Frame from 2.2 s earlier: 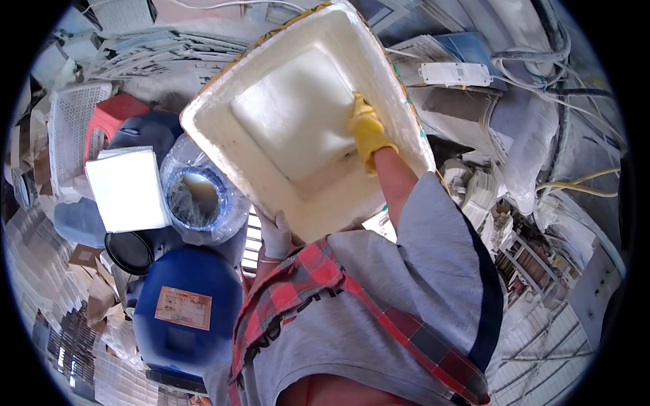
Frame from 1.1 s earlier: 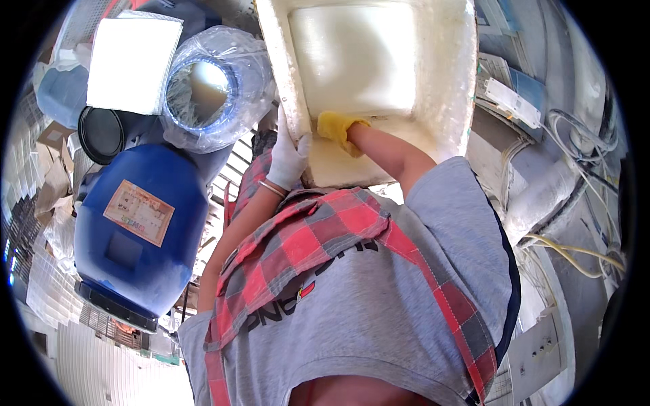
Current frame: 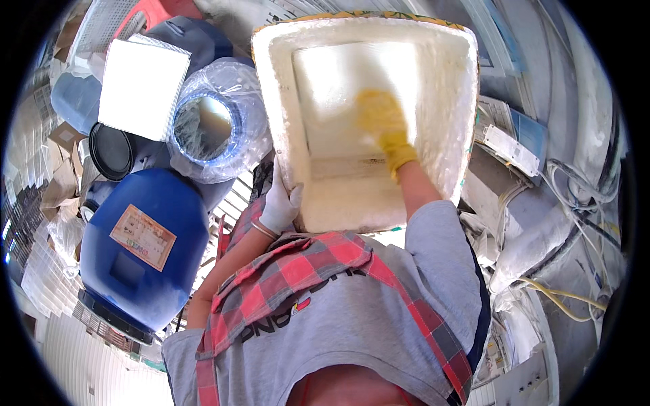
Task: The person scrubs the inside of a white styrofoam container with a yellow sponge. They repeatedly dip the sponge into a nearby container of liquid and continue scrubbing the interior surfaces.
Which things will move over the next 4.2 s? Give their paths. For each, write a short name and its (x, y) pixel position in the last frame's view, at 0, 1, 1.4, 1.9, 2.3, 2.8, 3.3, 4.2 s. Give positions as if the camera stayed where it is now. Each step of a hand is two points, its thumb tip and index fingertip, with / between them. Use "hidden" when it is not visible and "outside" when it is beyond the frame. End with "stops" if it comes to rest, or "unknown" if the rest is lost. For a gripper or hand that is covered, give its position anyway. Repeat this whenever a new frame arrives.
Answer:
right hand: (365, 115)/(361, 95) (316, 83)/(316, 68) (302, 66)/(300, 60) (301, 59)/(300, 53) (308, 64)/(296, 62) (310, 109)/(292, 110) (323, 131)/(312, 123) (358, 141)/(354, 141)

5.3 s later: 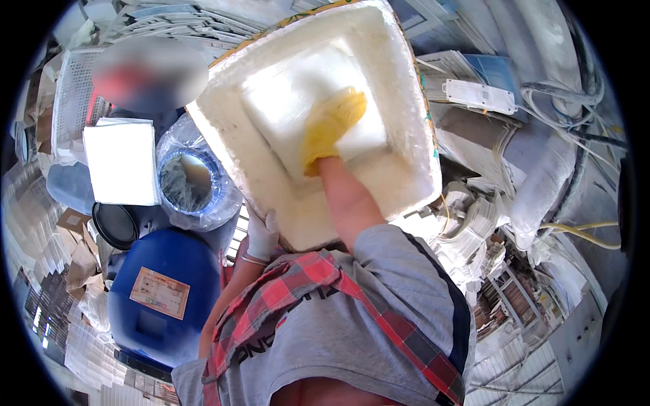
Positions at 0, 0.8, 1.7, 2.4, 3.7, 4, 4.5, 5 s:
right hand: (334, 100)/(355, 92) (318, 63)/(335, 54) (261, 94)/(248, 87) (359, 121)/(357, 120) (348, 92)/(365, 81) (367, 131)/(386, 140) (360, 100)/(374, 108) (332, 82)/(356, 76)

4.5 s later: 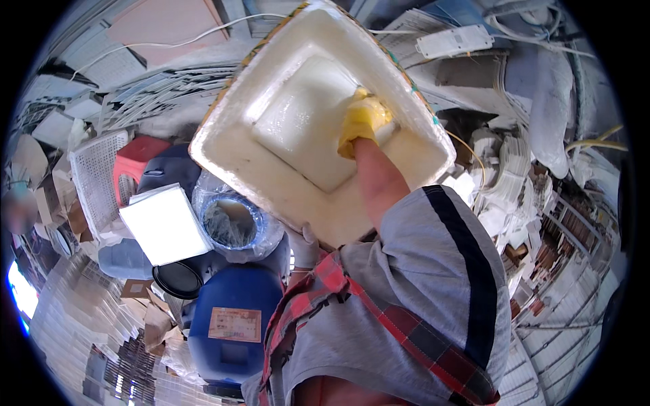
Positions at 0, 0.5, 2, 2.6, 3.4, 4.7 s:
right hand: (350, 91)/(367, 92) (317, 87)/(335, 72) (252, 127)/(243, 123) (313, 162)/(305, 162) (309, 177)/(303, 177) (254, 143)/(255, 146)

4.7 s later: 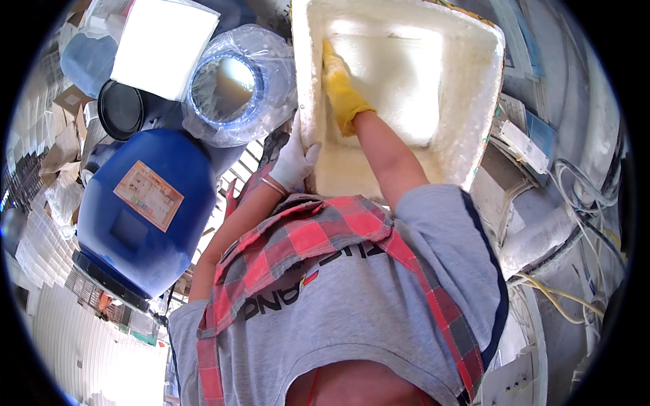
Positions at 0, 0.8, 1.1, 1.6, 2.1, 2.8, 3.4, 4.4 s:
white styrofoam box with yellow tape: (392, 93) (393, 96) (387, 96) (383, 89) (380, 88) (382, 84) (386, 84) (382, 90)
left hand: (316, 145)/(294, 111) (318, 144)/(296, 109) (316, 144)/(294, 110) (305, 146)/(282, 117) (299, 144)/(274, 116) (301, 146)/(280, 117) (308, 144)/(286, 111) (310, 147)/(288, 114)
right hand: (329, 46)/(319, 50) (330, 139)/(328, 140) (372, 121)/(369, 117) (381, 56)/(400, 49) (396, 96)/(408, 115) (423, 53)/(427, 57) (423, 105)/(434, 106) (333, 104)/(327, 89)

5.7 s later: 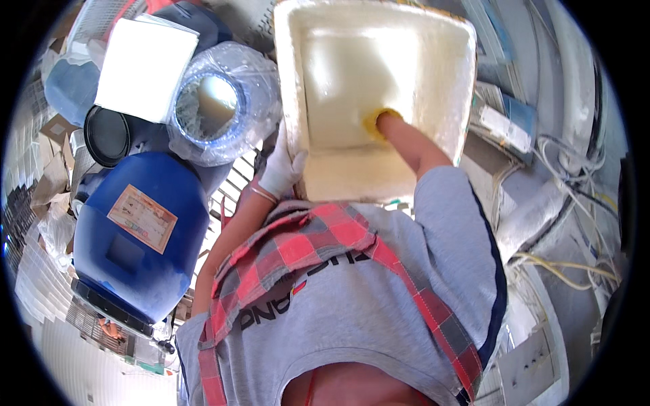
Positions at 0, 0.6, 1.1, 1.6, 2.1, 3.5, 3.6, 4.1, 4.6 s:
white styrofoam box with yellow tape: (370, 96) (374, 91) (365, 98) (358, 93) (361, 94) (388, 82) (387, 81) (391, 81) (399, 83)
left hand: (303, 151)/(281, 118) (302, 156)/(281, 122) (300, 158)/(276, 127) (294, 157)/(273, 129) (298, 151)/(278, 123) (155, 102)/(155, 114) (152, 104)/(154, 117) (146, 102)/(148, 112) (154, 97)/(150, 106)
right hand: (355, 78)/(353, 73) (324, 48)/(334, 32) (326, 117)/(316, 104) (380, 55)/(398, 45) (371, 102)/(389, 117) (412, 145)/(406, 129) (412, 144)/(406, 128) (398, 134)/(395, 118) (404, 142)/(401, 127)

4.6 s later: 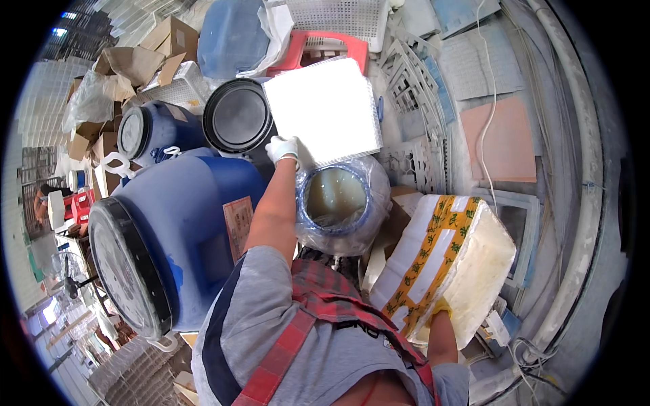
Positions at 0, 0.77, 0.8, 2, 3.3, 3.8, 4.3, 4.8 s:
white mesh sheet: (321, 113) (321, 113) (321, 113) (330, 116) (404, 121) (503, 264) (496, 299) (471, 295)
left hand: (293, 140)/(280, 141) (293, 140)/(278, 143) (291, 139)/(277, 142) (295, 136)/(291, 128) (398, 98)/(396, 90) (540, 230)/(537, 213) (487, 246)/(479, 225) (430, 281)/(425, 250)
right hand: (424, 310)/(426, 299) (418, 294)/(426, 287) (418, 293)/(426, 286) (417, 294)/(426, 290) (464, 273)/(467, 263) (535, 302)/(528, 291) (510, 331)/(511, 319) (478, 310)/(479, 297)

